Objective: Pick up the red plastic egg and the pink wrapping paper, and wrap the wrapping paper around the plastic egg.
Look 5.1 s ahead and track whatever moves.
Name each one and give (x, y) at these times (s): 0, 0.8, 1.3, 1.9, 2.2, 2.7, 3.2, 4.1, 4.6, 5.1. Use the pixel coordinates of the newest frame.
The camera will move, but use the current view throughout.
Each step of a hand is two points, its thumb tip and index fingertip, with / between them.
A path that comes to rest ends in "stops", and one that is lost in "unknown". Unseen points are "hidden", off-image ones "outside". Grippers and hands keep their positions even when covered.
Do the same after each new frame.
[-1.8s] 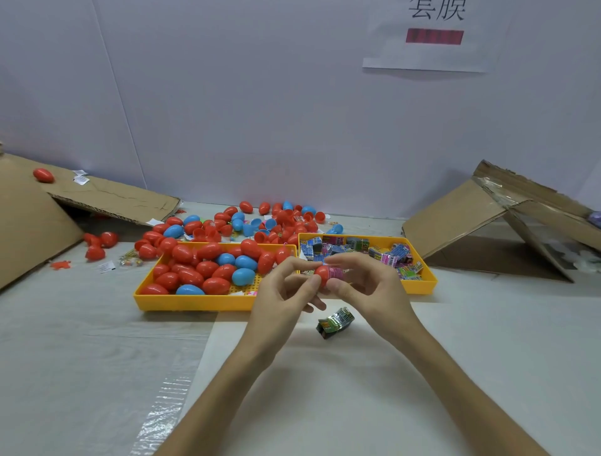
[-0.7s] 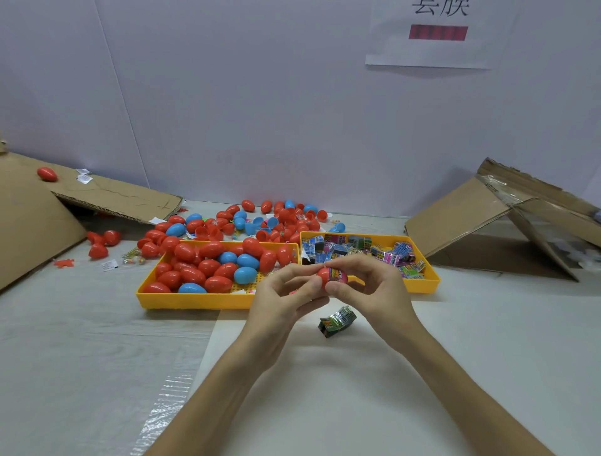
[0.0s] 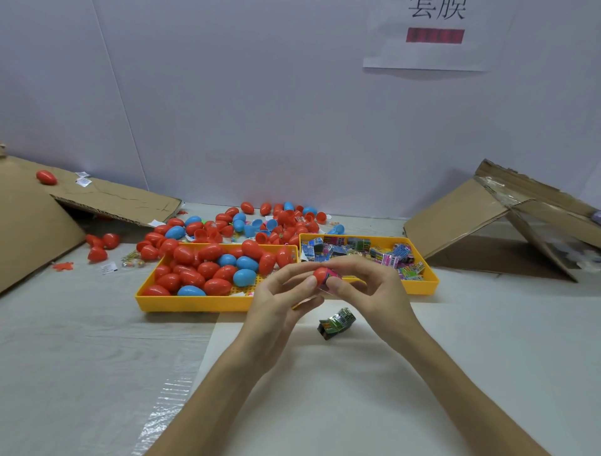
red plastic egg: (324, 276) (323, 273) (321, 276) (322, 275) (326, 276) (327, 277) (312, 278) (322, 272) (324, 278) (320, 266)
pink wrapping sleeve: (332, 276) (333, 274) (320, 270) (320, 270) (324, 272) (326, 271) (316, 278) (320, 272) (324, 277) (320, 265)
left hand: (319, 276)/(325, 262) (319, 274)/(323, 256) (329, 286)/(323, 256) (327, 282)/(319, 253) (332, 283)/(323, 253) (331, 280)/(323, 254) (333, 287)/(317, 262) (305, 264)/(315, 270) (309, 266)/(316, 283) (309, 266)/(311, 273)
right hand: (328, 279)/(323, 264) (328, 284)/(326, 251) (334, 273)/(334, 262) (338, 273)/(339, 275) (341, 273)/(342, 277) (341, 274)/(341, 278) (319, 282)/(322, 274) (319, 283)/(323, 248) (319, 286)/(327, 273) (328, 276)/(329, 250)

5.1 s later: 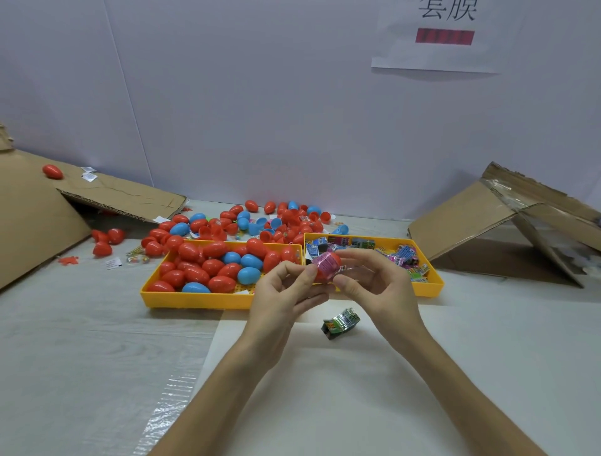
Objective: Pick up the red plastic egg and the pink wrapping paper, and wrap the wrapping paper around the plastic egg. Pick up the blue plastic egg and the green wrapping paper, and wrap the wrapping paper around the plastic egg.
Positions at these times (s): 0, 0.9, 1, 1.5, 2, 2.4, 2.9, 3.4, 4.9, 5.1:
red plastic egg: (326, 265) (333, 275) (330, 275) (333, 278) (372, 259) (360, 275) (551, 195) hidden hidden hidden
pink wrapping sleeve: (326, 264) (333, 271) (330, 271) (333, 273) (373, 257) (363, 271) (551, 195) hidden hidden hidden
green wrapping sleeve: (341, 322) (341, 322) (341, 322) (341, 322) (341, 322) (343, 322) (344, 320) (342, 323) (360, 299) (350, 308)
left hand: (315, 266)/(317, 273) (329, 275)/(334, 269) (328, 274)/(330, 268) (332, 276)/(332, 275) (348, 306)/(341, 284) (338, 328)/(350, 318) (341, 329)/(349, 308) (341, 331)/(344, 306) (355, 327)/(342, 291) (346, 300)/(343, 301)
right hand: (334, 276)/(335, 250) (325, 286)/(330, 265) (324, 285)/(327, 262) (325, 288)/(328, 266) (360, 264)/(378, 244) (356, 271)/(350, 267) (479, 182)/(447, 191) (340, 310)/(360, 315) (367, 285)/(365, 289) (351, 296)/(348, 298)

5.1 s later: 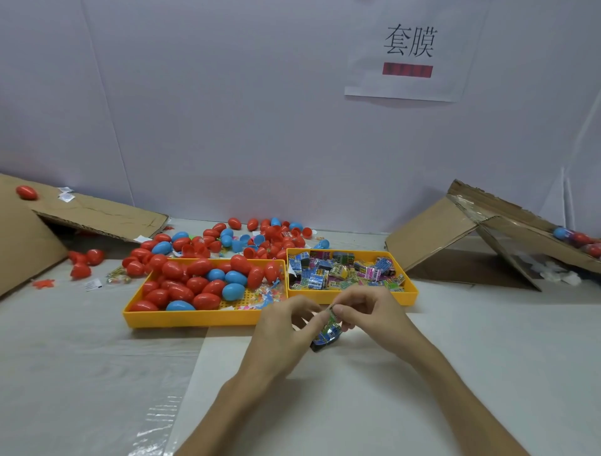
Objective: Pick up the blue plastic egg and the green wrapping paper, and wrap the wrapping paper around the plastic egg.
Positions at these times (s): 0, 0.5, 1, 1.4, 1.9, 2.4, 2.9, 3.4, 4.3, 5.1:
green wrapping sleeve: (331, 318) (320, 310) (325, 317) (334, 312) (327, 308) (317, 308) (316, 310) (315, 317) (322, 315) (337, 301)
left hand: (328, 311)/(325, 312) (320, 315)/(319, 316) (322, 321)/(317, 321) (330, 309)/(332, 317) (318, 321)/(322, 315) (313, 313)/(313, 316) (312, 310)/(307, 318) (301, 312)/(309, 301) (309, 309)/(314, 302) (258, 286)/(260, 271)
right hand: (333, 307)/(330, 309) (320, 304)/(322, 303) (327, 310)/(326, 299) (331, 305)/(331, 294) (333, 305)/(333, 292) (327, 304)/(327, 294) (322, 311)/(322, 308) (321, 315)/(323, 315) (325, 311)/(331, 321) (341, 297)/(336, 294)

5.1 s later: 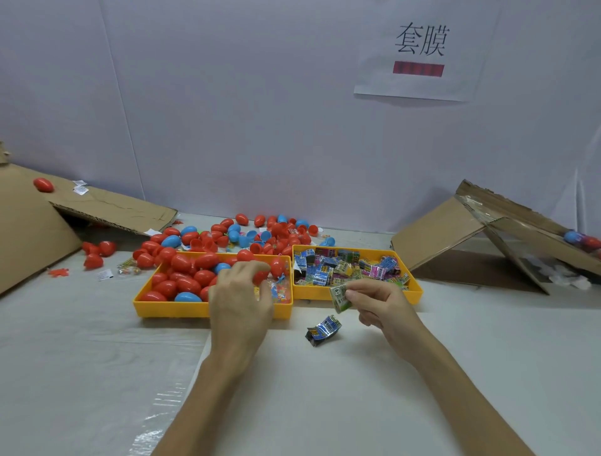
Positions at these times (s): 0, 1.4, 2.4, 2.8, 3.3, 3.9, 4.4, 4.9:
blue plastic egg: hidden (314, 286) (322, 300) (321, 302) (321, 299) (321, 299) (320, 298) (320, 291)
green wrapping sleeve: (341, 297) (340, 280) (333, 294) (332, 301) (333, 297) (331, 297) (328, 292) (320, 280)
left hand: (264, 280)/(266, 265) (305, 277)/(312, 275) (313, 285)/(324, 289) (317, 283)/(327, 280) (322, 299)/(327, 284) (326, 302)/(327, 286) (325, 301)/(320, 289) (322, 290)/(317, 289)
right hand: (345, 293)/(340, 291) (350, 287)/(343, 281) (339, 295)/(340, 284) (334, 296)/(336, 292) (340, 292)/(338, 288) (334, 296)/(336, 291) (327, 295)/(333, 276) (321, 302)/(329, 282)

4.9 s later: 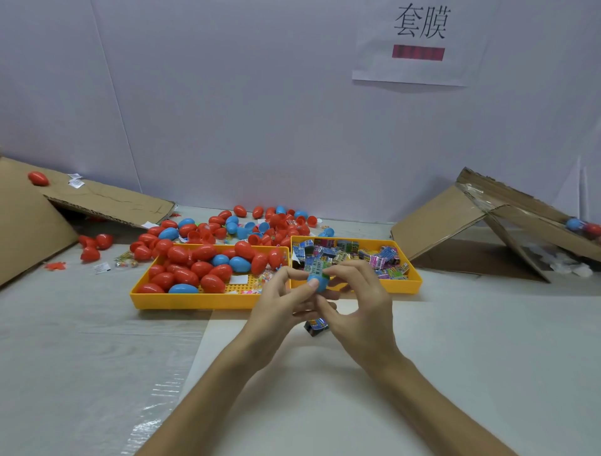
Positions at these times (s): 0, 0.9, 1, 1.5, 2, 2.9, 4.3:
left hand: (319, 280)/(315, 279) (316, 273)/(320, 283) (316, 275)/(319, 286) (316, 269)/(324, 278) (311, 265)/(337, 274) (309, 275)/(322, 265) (312, 272)/(319, 257)
right hand: (319, 292)/(327, 272) (326, 288)/(329, 269) (326, 286)/(329, 269) (326, 287)/(329, 268) (323, 288)/(328, 268) (320, 288)/(325, 263) (332, 281)/(331, 277)

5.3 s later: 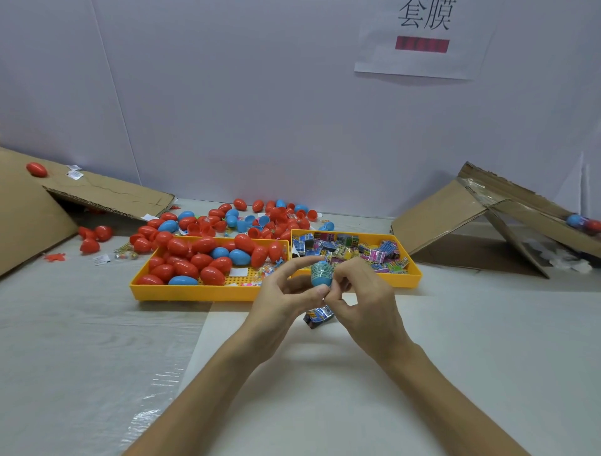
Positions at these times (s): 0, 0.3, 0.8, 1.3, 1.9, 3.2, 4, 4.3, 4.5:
blue plastic egg: (322, 275) (318, 270) (321, 273) (326, 278) (319, 273) (321, 276) (312, 266) (318, 272) (319, 271)
left hand: (334, 290)/(328, 257) (324, 280)/(321, 253) (327, 281)/(328, 259) (335, 286)/(337, 263) (331, 282)/(322, 256) (330, 285)/(323, 259) (311, 267)/(319, 252) (315, 269)/(323, 260) (312, 273)/(322, 261)
right hand: (335, 275)/(337, 282) (334, 276)/(333, 281) (334, 271)/(331, 266) (336, 269)/(325, 274) (335, 272)/(335, 267) (333, 276)/(335, 279) (333, 269)/(331, 264) (320, 279)/(329, 266) (318, 281)/(330, 257)

